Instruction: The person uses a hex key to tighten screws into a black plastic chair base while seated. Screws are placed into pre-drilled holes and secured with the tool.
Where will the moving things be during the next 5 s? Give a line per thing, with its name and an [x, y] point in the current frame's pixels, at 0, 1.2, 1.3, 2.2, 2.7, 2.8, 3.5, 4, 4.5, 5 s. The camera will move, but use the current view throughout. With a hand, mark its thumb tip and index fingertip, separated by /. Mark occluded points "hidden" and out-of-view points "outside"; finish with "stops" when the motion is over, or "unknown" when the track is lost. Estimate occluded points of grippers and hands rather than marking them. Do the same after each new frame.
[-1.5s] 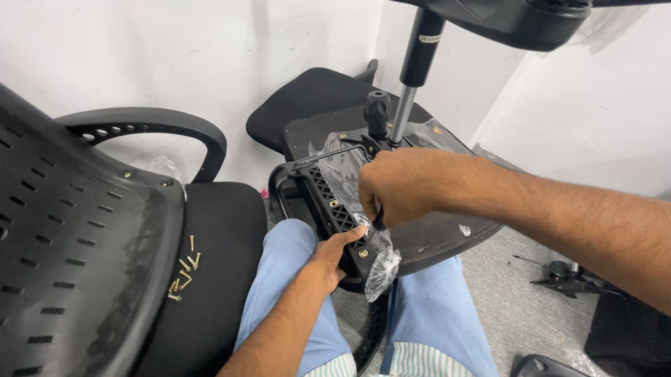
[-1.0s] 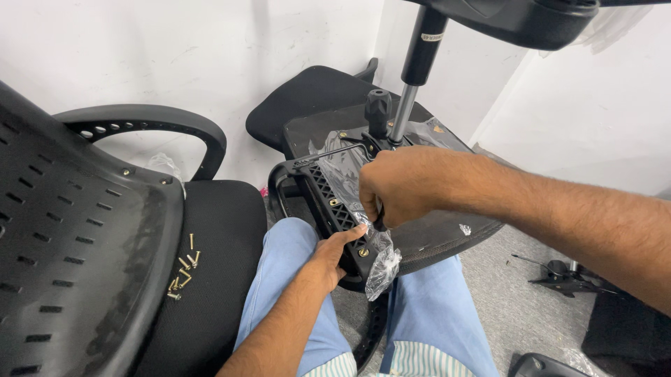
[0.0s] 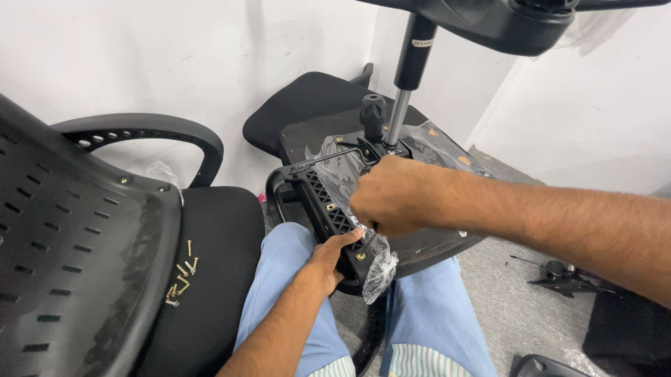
black-handled screwdriver: [374, 223] [386, 209] [379, 211] [427, 217] [423, 147] [418, 133] [410, 112] [403, 113] [397, 148] [269, 202]
black armrest with lattice mounting plate: [329, 213] [329, 213] [329, 213] [331, 218] [331, 218] [331, 218] [336, 224] [349, 232] [342, 233] [338, 232]
left hand: [360, 232]/[358, 237] [357, 231]/[360, 238] [361, 231]/[359, 240] [335, 219]/[304, 209] [317, 172]/[299, 160] [314, 175]/[306, 171] [312, 189]/[315, 181] [320, 203]/[322, 194] [319, 207]/[311, 191] [266, 221]/[260, 211]
right hand: [388, 215]/[390, 215] [399, 227]/[413, 224] [385, 230]/[399, 225] [421, 230]/[433, 230] [405, 156]/[416, 152] [402, 142]/[412, 134] [385, 119]/[398, 119] [379, 116]/[392, 115] [371, 154]/[393, 145] [261, 216]/[257, 210]

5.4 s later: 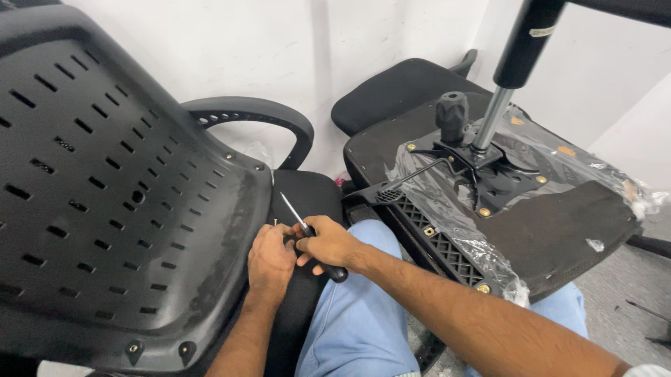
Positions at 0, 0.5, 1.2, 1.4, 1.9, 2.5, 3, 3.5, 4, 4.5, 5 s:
black-handled screwdriver: [309, 232] [296, 243] [320, 224] [341, 210] [407, 196] [475, 218] [484, 222] [477, 215] [454, 218] [446, 220] [446, 225]
brass screw: hidden hidden hidden hidden hidden [447, 220] [455, 225] [445, 228] [435, 232] stops
left hand: [291, 241]/[289, 233] [285, 239]/[279, 243] [299, 220]/[297, 215] [324, 213]/[317, 197] [388, 212]/[373, 191] [422, 228]/[389, 233] [431, 215]/[393, 244] [437, 217]/[390, 241] [421, 215]/[391, 241] [414, 218]/[390, 234] [418, 220]/[408, 231]
right hand: [301, 245]/[294, 234] [283, 245]/[279, 248] [303, 217]/[297, 224] [320, 205]/[317, 210] [383, 200]/[382, 208] [454, 219]/[448, 216] [465, 224]/[463, 226] [456, 220]/[456, 225] [437, 227]/[438, 231] [428, 237]/[437, 228] [432, 239]/[438, 232]

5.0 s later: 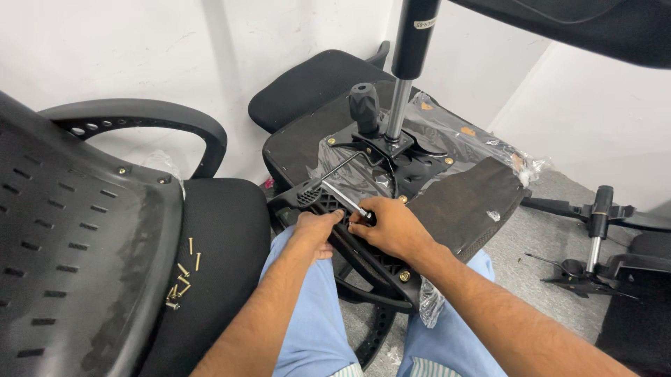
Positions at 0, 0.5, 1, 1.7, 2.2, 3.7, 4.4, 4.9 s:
black-handled screwdriver: [364, 214] [366, 210] [369, 209] [359, 216] [357, 211] [359, 200] [391, 205] [393, 206]
brass screw: [351, 222] [350, 222] hidden hidden hidden hidden [378, 211] hidden
left hand: [342, 211]/[334, 223] [353, 231]/[345, 219] [346, 223]/[343, 203] [339, 222]/[321, 204] [332, 211]/[304, 203] [353, 196]/[350, 215] [353, 198]/[340, 212] [352, 198]/[335, 204]
right hand: [352, 229]/[358, 221] [359, 225]/[354, 213] [353, 222]/[356, 210] [351, 227]/[347, 215] [348, 225]/[358, 219] [350, 209]/[357, 203] [384, 216]/[378, 208] [384, 215]/[383, 216]

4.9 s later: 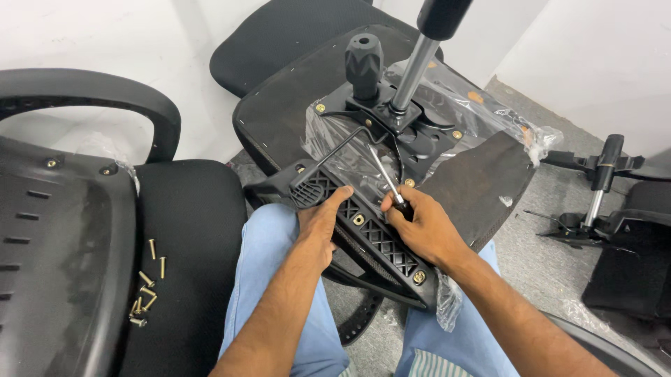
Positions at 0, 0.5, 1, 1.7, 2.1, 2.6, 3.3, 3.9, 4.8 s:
black-handled screwdriver: [401, 201] [390, 204] [390, 205] [389, 201] [390, 200] [390, 200] [391, 203] [392, 203] [378, 192]
left hand: [351, 190]/[327, 191] [349, 188]/[340, 193] [348, 186]/[341, 188] [349, 185]/[332, 190] [353, 182]/[333, 188] [354, 184]/[333, 190] [353, 186]/[339, 189] [356, 185]/[339, 186] [357, 188]/[341, 195]
right hand: [390, 212]/[388, 212] [356, 243]/[382, 210] [361, 245]/[383, 210] [361, 238]/[384, 212] [362, 238]/[385, 211] [363, 239]/[385, 211] [362, 239]/[387, 215] [364, 240]/[387, 214] [364, 209]/[363, 201]

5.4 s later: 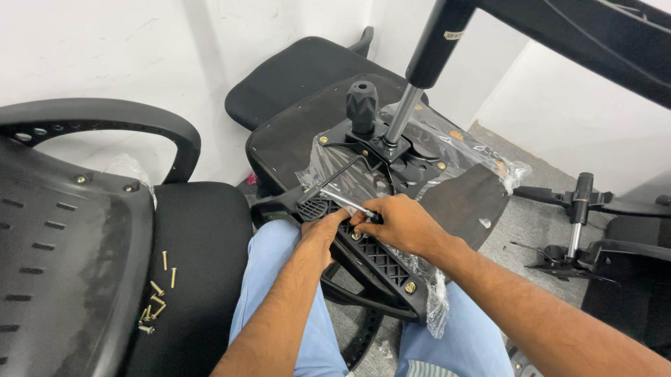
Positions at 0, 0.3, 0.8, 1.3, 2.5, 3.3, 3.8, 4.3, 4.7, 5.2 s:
black-handled screwdriver: [369, 214] [364, 219] [364, 216] [367, 226] [381, 183] [387, 170] [388, 168] [370, 218] [367, 226] [370, 206]
brass screw: hidden hidden hidden hidden [354, 231] [354, 231] [354, 231] [353, 226] [352, 222] [352, 216]
left hand: [353, 205]/[342, 217] [354, 207]/[344, 213] [355, 208]/[346, 215] [355, 208]/[343, 216] [353, 207]/[333, 220] [353, 206]/[330, 222] [354, 207]/[332, 224] [352, 204]/[341, 222] [349, 204]/[346, 219] [352, 212]/[326, 231]
right hand: [357, 230]/[357, 221] [360, 235]/[357, 227] [351, 238]/[364, 228] [357, 238]/[350, 232] [403, 196]/[400, 175] [399, 179]/[379, 127] [395, 179]/[377, 119] [350, 235]/[372, 224] [362, 234]/[356, 226] [357, 217]/[365, 216]

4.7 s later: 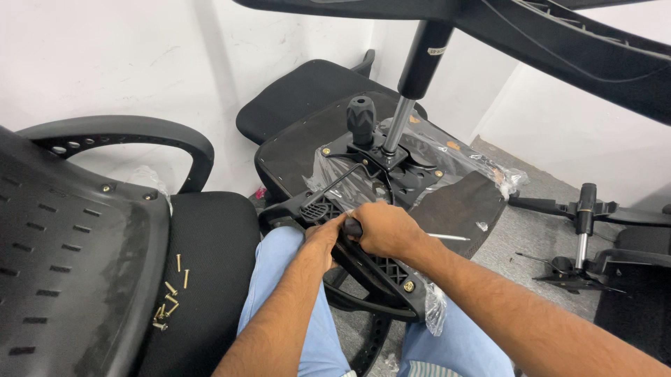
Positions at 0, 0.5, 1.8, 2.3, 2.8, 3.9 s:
black-handled screwdriver: [367, 228] [369, 208] [239, 234] [202, 261] [187, 254] [218, 212]
brass screw: [354, 225] [353, 219] [221, 258] [190, 285] stops
brass screw: [187, 279] [187, 279] [187, 279] [187, 279] [182, 277] [185, 228]
left hand: [351, 210]/[349, 224] [355, 217]/[331, 236] [213, 262]/[222, 259] [195, 288]/[200, 290] [194, 298]/[194, 294] [185, 231]/[183, 224]
right hand: [362, 235]/[357, 228] [357, 218]/[364, 218] [226, 260]/[231, 258] [197, 285]/[202, 276] [176, 273]/[193, 255] [190, 233]/[190, 227]

